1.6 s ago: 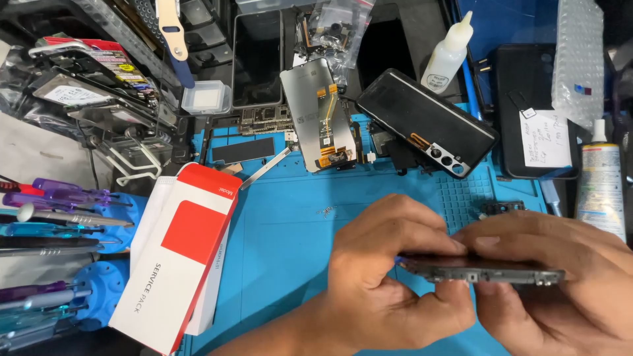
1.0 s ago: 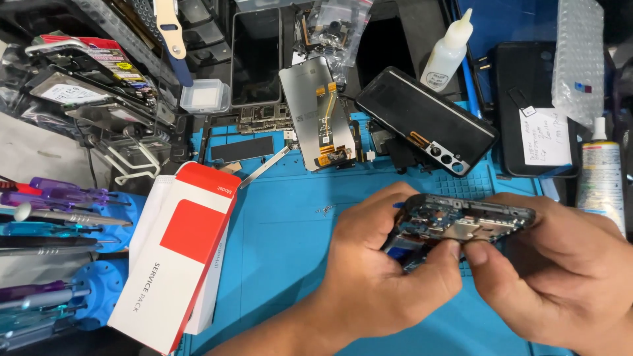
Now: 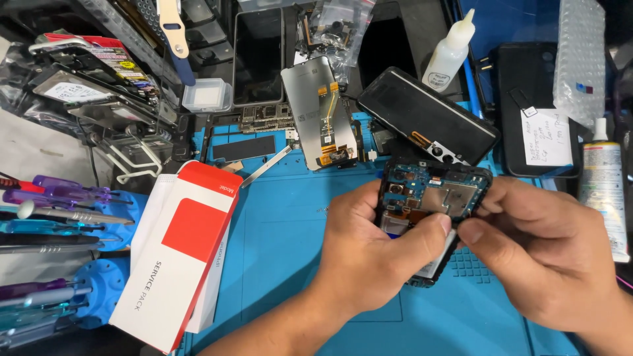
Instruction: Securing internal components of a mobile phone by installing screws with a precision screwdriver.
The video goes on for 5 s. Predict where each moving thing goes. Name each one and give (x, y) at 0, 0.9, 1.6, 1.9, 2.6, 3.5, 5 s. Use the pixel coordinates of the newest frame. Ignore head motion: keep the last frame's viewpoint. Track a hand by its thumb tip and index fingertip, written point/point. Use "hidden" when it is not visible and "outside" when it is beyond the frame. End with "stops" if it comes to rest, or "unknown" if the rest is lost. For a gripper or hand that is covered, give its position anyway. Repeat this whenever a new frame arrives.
opened smartphone with exposed circuit board: (429, 216) (410, 207) (419, 209) (392, 188) (392, 190) (405, 199) (418, 205)
left hand: (439, 219)/(433, 226) (425, 193)/(424, 190) (448, 218)/(435, 175) (413, 189)/(395, 151) (415, 191)/(398, 151) (428, 207)/(416, 168) (437, 218)/(428, 175)
right hand: (466, 223)/(475, 237) (459, 215)/(439, 218) (471, 203)/(454, 202) (458, 233)/(429, 216) (459, 248)/(442, 213) (458, 267)/(447, 264) (464, 265)/(455, 276)

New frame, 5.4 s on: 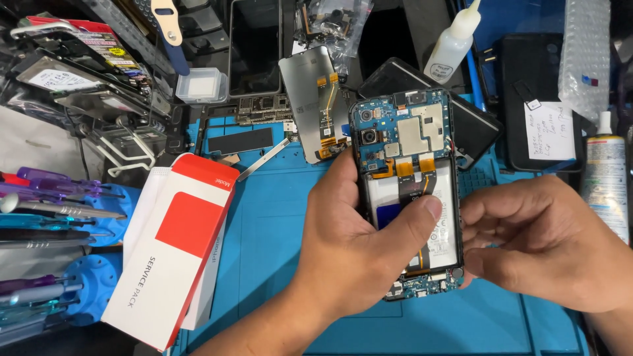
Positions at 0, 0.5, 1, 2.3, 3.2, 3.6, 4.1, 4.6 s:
opened smartphone with exposed circuit board: (408, 194) (407, 193) (372, 171) (374, 195) (369, 195) (382, 210) (375, 199) (382, 187)
left hand: (433, 200)/(414, 167) (432, 199)/(413, 169) (400, 176)/(373, 145) (424, 211)/(398, 179) (422, 214)/(364, 147) (442, 235)/(402, 193) (432, 222)/(386, 161) (419, 194)/(379, 138)
right hand: (464, 259)/(442, 252) (462, 256)/(463, 258) (458, 221)/(443, 199) (457, 242)/(450, 235) (467, 240)/(460, 237) (474, 244)/(460, 241) (477, 238)/(464, 238) (477, 224)/(465, 208)

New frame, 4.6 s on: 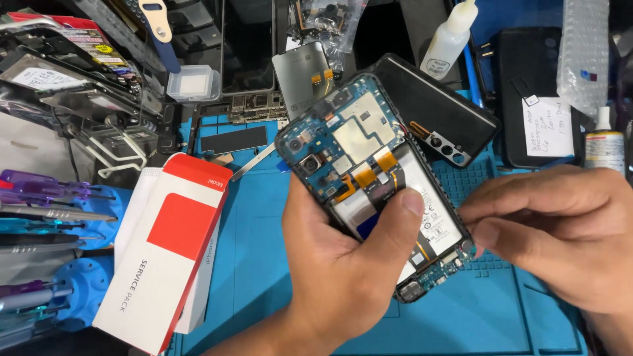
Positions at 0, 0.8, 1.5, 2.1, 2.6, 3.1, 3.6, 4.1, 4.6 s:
opened smartphone with exposed circuit board: (376, 188) (388, 200) (397, 206) (395, 202) (403, 201) (423, 191) (429, 175) (427, 168) (430, 166)
left hand: (412, 196)/(371, 137) (421, 200)/(392, 154) (428, 208)/(398, 156) (418, 202)/(398, 156) (425, 203)/(405, 152) (449, 222)/(433, 169) (441, 237)/(431, 150) (438, 227)/(428, 154) (444, 207)/(442, 178)
right hand: (472, 224)/(460, 208) (471, 256)/(470, 252) (478, 259)/(481, 257) (498, 258)/(472, 252) (479, 253)/(447, 242) (445, 268)/(417, 216) (462, 232)/(444, 215) (449, 238)/(427, 195) (447, 238)/(432, 190)

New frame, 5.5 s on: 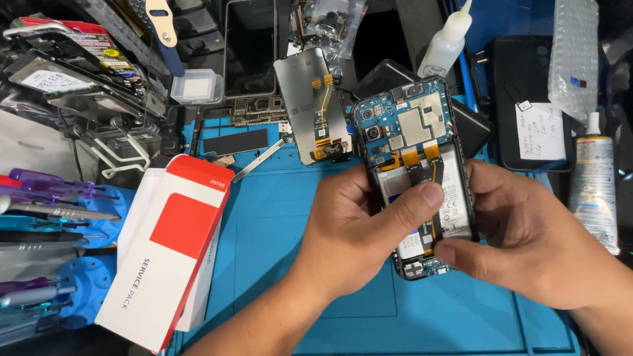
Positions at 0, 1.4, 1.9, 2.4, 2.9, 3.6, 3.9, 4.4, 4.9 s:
opened smartphone with exposed circuit board: (414, 176) (409, 181) (411, 181) (424, 184) (426, 185) (426, 196) (426, 203) (414, 194) (416, 156)
left hand: (432, 191)/(431, 190) (425, 194)/(422, 170) (423, 194)/(425, 167) (414, 188)/(434, 170) (414, 187)/(430, 186) (411, 195)/(435, 179) (403, 198)/(399, 220) (403, 183)/(421, 182) (420, 188)/(422, 165)
right hand: (435, 249)/(414, 193) (427, 253)/(419, 202) (425, 253)/(407, 192) (438, 233)/(421, 196) (437, 236)/(423, 196) (427, 246)/(418, 203) (421, 252)/(416, 228) (452, 205)/(444, 211) (449, 213)/(429, 184)

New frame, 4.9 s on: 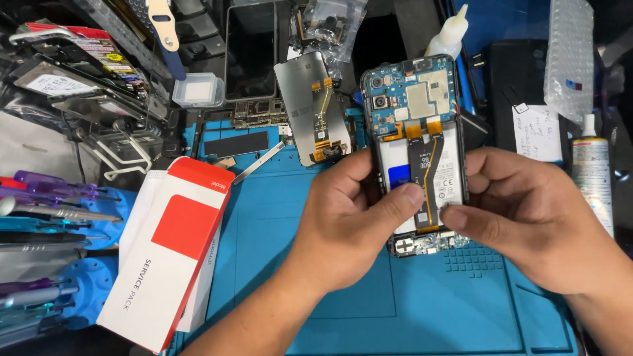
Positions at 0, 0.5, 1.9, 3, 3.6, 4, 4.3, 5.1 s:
opened smartphone with exposed circuit board: (415, 158) (426, 127) (389, 170) (451, 215) (446, 215) (457, 217) (466, 222) (465, 221)
left hand: (419, 189)/(421, 167) (421, 187)/(388, 117) (394, 211)/(422, 140) (449, 233)/(458, 208) (440, 238)/(441, 209) (444, 245)/(449, 212) (449, 251)/(459, 213) (448, 251)/(459, 217)
right hand: (448, 214)/(428, 185) (451, 206)/(460, 169) (460, 227)/(436, 220) (477, 183)/(491, 122) (467, 190)/(480, 141) (491, 187)/(475, 162) (495, 197)/(481, 178) (484, 192)/(479, 175)

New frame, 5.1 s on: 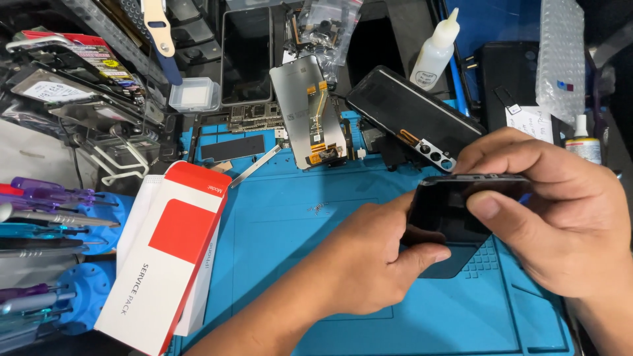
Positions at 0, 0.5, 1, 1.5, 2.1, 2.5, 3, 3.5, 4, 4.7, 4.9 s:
opened smartphone with exposed circuit board: (458, 222) (393, 163) (405, 140) (379, 163) (409, 201) (401, 181) (391, 253) (412, 275) stops
left hand: (441, 252)/(452, 219) (404, 186)/(399, 163) (413, 186)/(348, 125) (395, 183)/(409, 153) (401, 218)/(420, 182) (398, 199)/(408, 165) (375, 267)/(382, 243) (402, 274)/(411, 229) (382, 305)/(416, 232) (382, 318)/(427, 248) (395, 336)/(427, 246)
right hand: (476, 194)/(471, 177) (453, 198)/(422, 171) (436, 194)/(446, 144) (474, 228)/(468, 155) (475, 156)/(455, 120) (463, 182)/(439, 137) (531, 185)/(513, 120) (520, 213)/(510, 180) (512, 213)/(508, 181) (445, 175)/(461, 110) (441, 195)/(452, 148)

